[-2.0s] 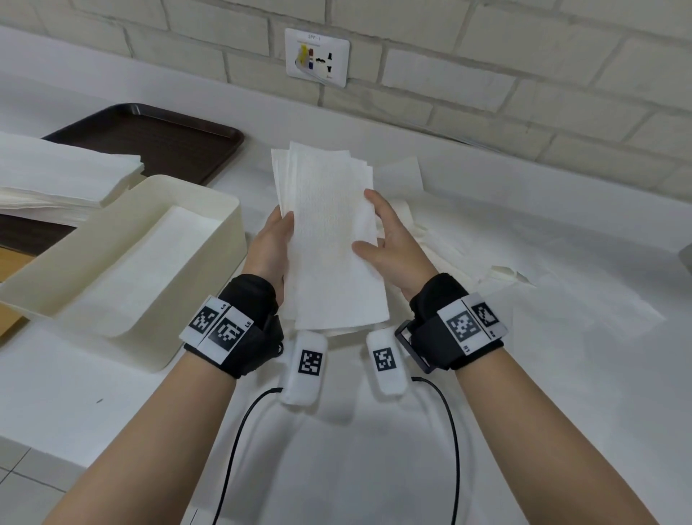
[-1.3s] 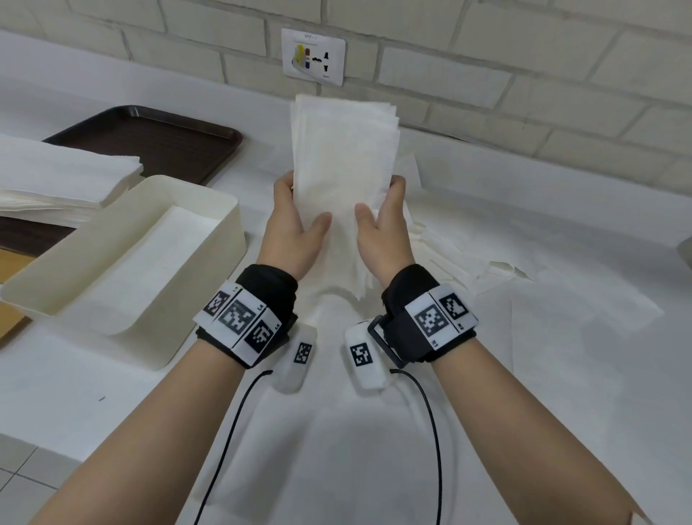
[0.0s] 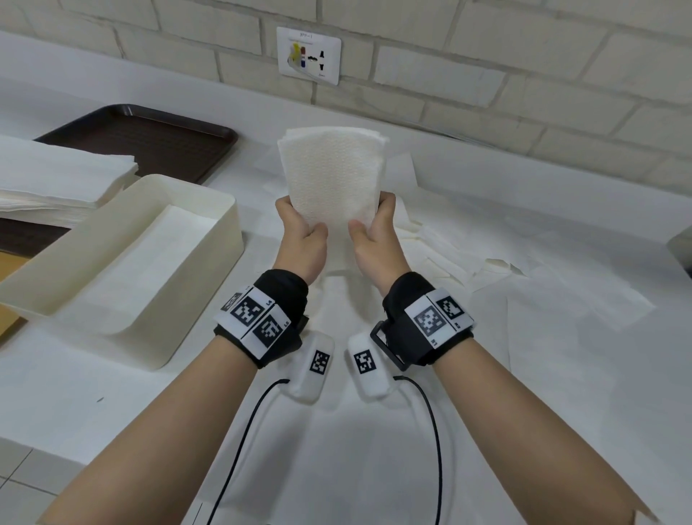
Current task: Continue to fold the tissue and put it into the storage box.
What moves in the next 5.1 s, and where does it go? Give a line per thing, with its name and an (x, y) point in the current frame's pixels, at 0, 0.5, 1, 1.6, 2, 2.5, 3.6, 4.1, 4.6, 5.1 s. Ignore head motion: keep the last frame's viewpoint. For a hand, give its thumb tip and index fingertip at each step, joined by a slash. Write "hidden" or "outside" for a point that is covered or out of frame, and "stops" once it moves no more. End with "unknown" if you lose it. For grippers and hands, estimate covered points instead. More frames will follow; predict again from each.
stack of white folded tissues: (334, 200) (325, 225) (313, 252) (318, 217) (293, 215) (256, 242) (95, 267) (111, 266) (122, 261) (131, 271)
left hand: (319, 224)/(307, 201) (300, 224)/(290, 195) (294, 252)/(288, 231) (307, 221)/(293, 199) (294, 238)/(279, 209) (254, 224)/(257, 206) (114, 312)/(131, 267) (120, 319)/(134, 264) (169, 299)/(169, 267) (166, 309)/(180, 273)
right hand: (356, 221)/(360, 199) (379, 207)/(351, 187) (362, 239)/(336, 215) (347, 213)/(348, 198) (331, 220)/(330, 205) (298, 198)/(314, 161) (203, 204)/(198, 204) (209, 220)/(202, 219) (196, 228)/(185, 220) (199, 261)/(160, 244)

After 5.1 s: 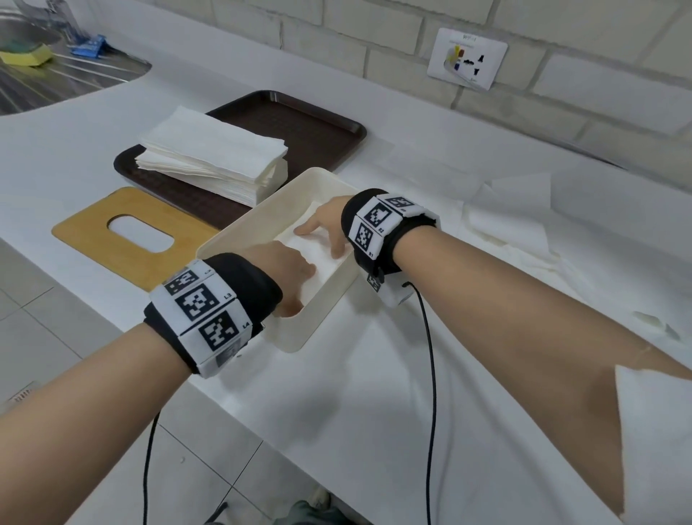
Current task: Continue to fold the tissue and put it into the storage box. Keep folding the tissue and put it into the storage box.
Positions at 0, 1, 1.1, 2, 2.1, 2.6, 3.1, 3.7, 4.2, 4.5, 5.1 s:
stack of white folded tissues: (314, 254) (357, 248) stops
stack of white folded tissues: hidden (424, 257) (420, 275) (485, 265) (481, 255) (453, 254) (449, 261) (501, 277) (556, 270) (564, 285) (552, 302)
left hand: (304, 289)/(316, 257) (329, 247)/(332, 243) (359, 243)/(359, 232) (477, 262)/(467, 259) (474, 254)/(466, 252) (429, 248)/(441, 240) (430, 244)/(437, 226) (481, 232)/(495, 246) (464, 199)/(456, 177) (444, 223)/(441, 193) (470, 206)/(454, 208)
right hand: (332, 249)/(298, 226) (413, 252)/(413, 230) (411, 300)/(414, 263) (505, 244)/(505, 243) (510, 226)/(510, 225) (509, 231)/(507, 226) (567, 211)/(593, 134) (522, 266)/(516, 265) (598, 265)/(596, 260) (598, 276)/(600, 270) (581, 289)/(583, 282)

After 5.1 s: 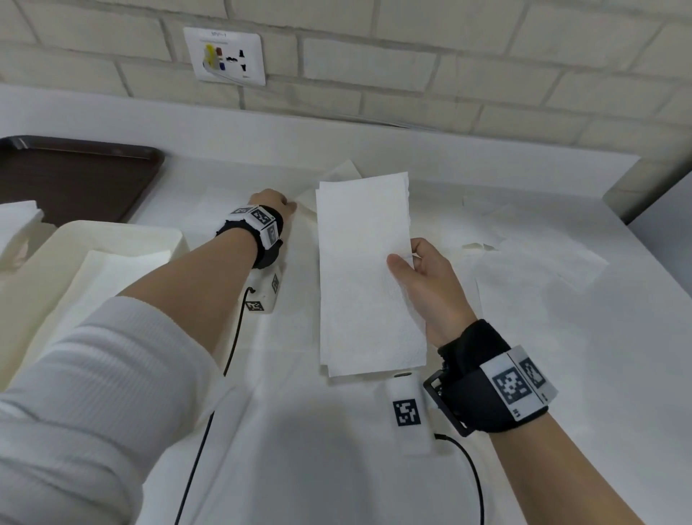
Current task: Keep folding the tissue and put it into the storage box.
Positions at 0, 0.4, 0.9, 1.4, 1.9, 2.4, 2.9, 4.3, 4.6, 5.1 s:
stack of white folded tissues: (370, 276) (368, 264) (393, 220) (416, 218) (363, 157) (354, 187) (396, 176) (343, 245) (343, 213) (337, 224)
white tissue sheet: (310, 201) (305, 193) (314, 136) (298, 206) (304, 242) (309, 286) (315, 237) hidden hidden hidden
left hand: (292, 203)/(282, 208) (272, 169)/(271, 179) (251, 94)/(266, 110) (272, 152)/(270, 167) (294, 196)/(298, 213) (313, 231)/(316, 253) (296, 184)/(298, 196) (329, 243)/(317, 213) (321, 227)/(308, 200) (316, 243)/(301, 213)
right hand: (387, 255)/(383, 249) (387, 250)/(386, 244) (411, 218)/(412, 207) (450, 211)/(454, 173) (376, 192)/(361, 159) (367, 166)/(358, 170) (412, 181)/(411, 169) (359, 238)/(367, 203) (357, 223)/(370, 202) (359, 241)/(368, 220)

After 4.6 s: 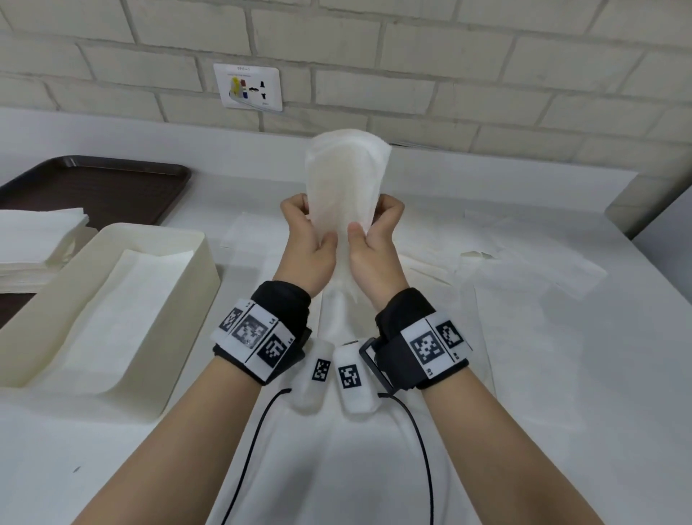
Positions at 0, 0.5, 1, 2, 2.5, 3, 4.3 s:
stack of white folded tissues: (344, 217) (339, 228) (335, 237) (320, 256) (305, 251) (274, 274) (124, 307)
left hand: (324, 229)/(314, 204) (320, 244)/(308, 217) (302, 229)/(288, 181) (302, 256)/(270, 246) (296, 261)/(278, 229) (272, 302)/(234, 223) (103, 360)/(100, 326)
right hand: (356, 225)/(367, 206) (359, 242)/(367, 223) (375, 221)/(354, 206) (361, 249)/(347, 223) (324, 234)/(332, 203) (301, 212)/(284, 190) (174, 258)/(178, 267)

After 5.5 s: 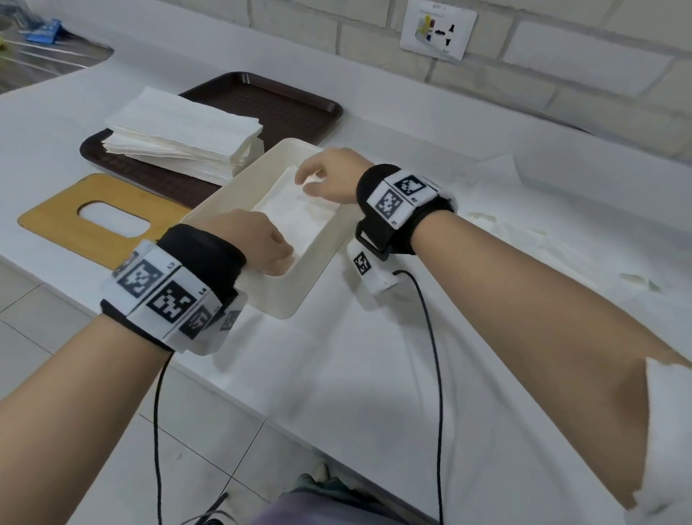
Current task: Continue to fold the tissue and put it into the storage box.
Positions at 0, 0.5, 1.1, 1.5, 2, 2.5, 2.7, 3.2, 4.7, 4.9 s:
white folded tissues: hidden hidden (426, 270) (477, 236) (484, 255) (487, 272) (484, 278) (457, 270) (474, 212) (476, 203)
left hand: (290, 245)/(274, 258) (408, 212)/(413, 206) (426, 285)/(419, 250) (468, 224)/(468, 225) (466, 231)/(478, 235) (468, 251)/(489, 254) (464, 262)/(487, 262) (435, 253)/(459, 252) (462, 194)/(486, 203) (466, 181)/(496, 180)
right hand: (304, 182)/(294, 179) (407, 312)/(414, 273) (453, 257)/(445, 255) (519, 215)/(516, 203) (514, 301)/(513, 264) (497, 278)/(497, 275) (498, 291)/(511, 296) (533, 224)/(519, 228) (557, 198)/(540, 163) (546, 151)/(559, 151)

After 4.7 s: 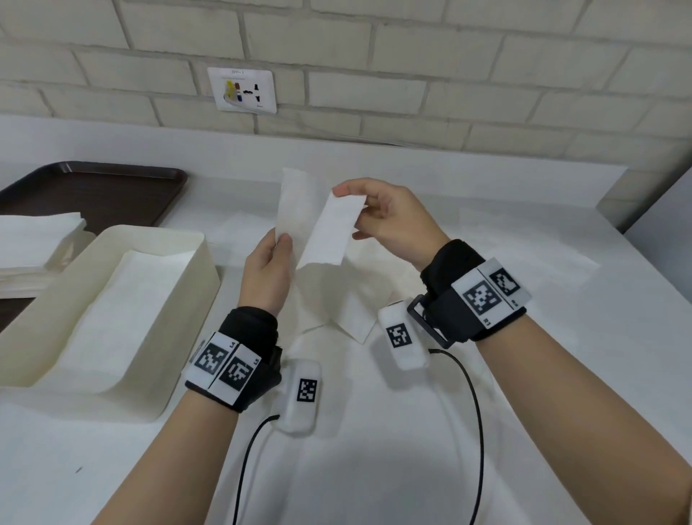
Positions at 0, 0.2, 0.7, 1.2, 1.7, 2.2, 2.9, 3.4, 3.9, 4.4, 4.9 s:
white folded tissues: (302, 249) (297, 243) (301, 244) (288, 241) (267, 265) (276, 275) (300, 279) (300, 284) (328, 331) stops
white tissue sheet: hidden hidden hidden hidden (341, 305) (340, 291) (374, 217) (368, 186) (349, 219) (349, 229) (343, 219)
left hand: (288, 236)/(307, 239) (282, 226)/(303, 219) (277, 208)/(302, 203) (275, 223)/(278, 214) (246, 255)/(250, 235) (255, 270)/(258, 239) (275, 280)/(295, 223) (285, 220)/(313, 230) (318, 227)/(334, 244) (332, 242)/(340, 247) (315, 233)/(328, 244)
right hand: (360, 218)/(332, 196) (329, 187)/(332, 186) (314, 170)/(315, 170) (304, 177)/(315, 172) (339, 314)/(307, 280) (322, 257)/(320, 256) (409, 166)/(407, 163) (412, 155)/(414, 150) (389, 177)/(396, 179) (385, 162)/(393, 178) (365, 192)/(370, 205)

